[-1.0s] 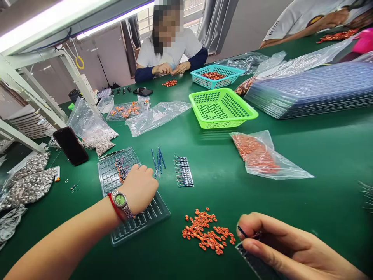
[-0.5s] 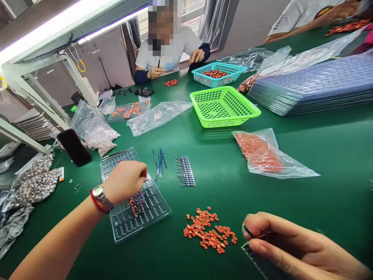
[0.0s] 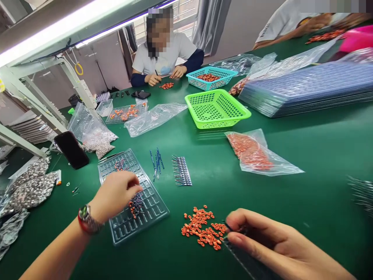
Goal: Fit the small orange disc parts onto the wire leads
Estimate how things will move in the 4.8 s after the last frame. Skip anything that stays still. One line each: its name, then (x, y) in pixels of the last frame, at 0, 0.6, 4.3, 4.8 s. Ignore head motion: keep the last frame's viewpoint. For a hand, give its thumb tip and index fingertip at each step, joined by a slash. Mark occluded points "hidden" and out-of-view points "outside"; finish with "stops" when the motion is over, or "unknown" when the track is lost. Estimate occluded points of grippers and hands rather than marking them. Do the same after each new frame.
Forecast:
dark strip of small circuit boards with wire leads: hidden (232, 259) (226, 208) (221, 209)
thin dark blue pick tool: hidden (220, 240) (207, 197) (207, 200)
left hand: (143, 191)/(141, 193) (216, 256)/(217, 265) unknown

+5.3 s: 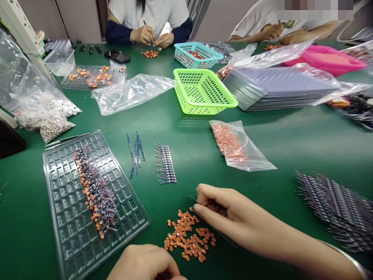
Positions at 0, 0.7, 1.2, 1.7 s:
dark strip of small circuit boards with wire leads: (219, 215) outside outside hidden
thin dark blue pick tool: (194, 200) (201, 257) hidden hidden
left hand: outside outside/(189, 279) outside (83, 210)/(88, 207)
right hand: (191, 207)/(215, 221) (200, 267)/(211, 278) unknown

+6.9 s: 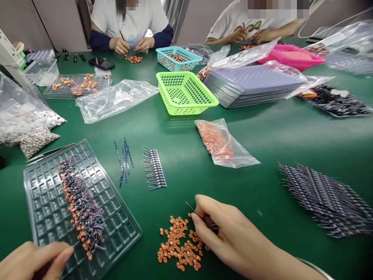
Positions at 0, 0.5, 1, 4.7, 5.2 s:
dark strip of small circuit boards with wire leads: (210, 224) (209, 224) outside (215, 229) (249, 249)
thin dark blue pick tool: (191, 208) (189, 208) (207, 224) (188, 210) (212, 223)
right hand: (197, 211)/(212, 228) (195, 213)/(211, 229) (205, 233)/(221, 247) (198, 220)/(196, 229) (214, 232)/(226, 246)

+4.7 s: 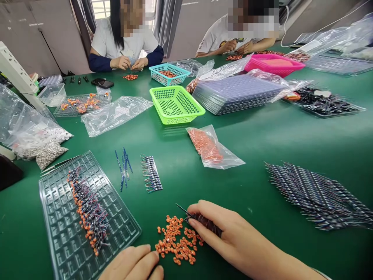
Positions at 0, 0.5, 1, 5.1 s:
dark strip of small circuit boards with wire leads: (207, 226) (234, 240) (231, 241) (197, 222)
thin dark blue pick tool: (184, 210) (203, 220) (200, 215) (180, 208)
pile of small orange discs: (178, 240) (177, 239) (177, 236) (164, 238)
right hand: (192, 218)/(192, 227) (204, 227)/(216, 240) (196, 225)/(205, 232) (186, 215)/(196, 228)

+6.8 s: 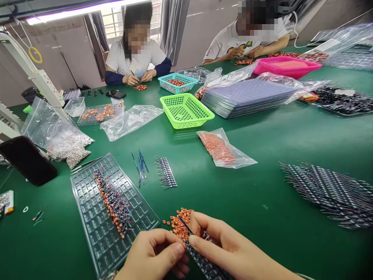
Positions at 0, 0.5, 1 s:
dark strip of small circuit boards with wire leads: (206, 263) (197, 262) (220, 225)
thin dark blue pick tool: (185, 226) (189, 238) (207, 194)
left hand: (190, 246)/(186, 257) (191, 257)/(186, 266) (101, 199)/(104, 199)
right hand: (185, 233)/(199, 248) (191, 249)/(188, 252) (211, 206)/(206, 200)

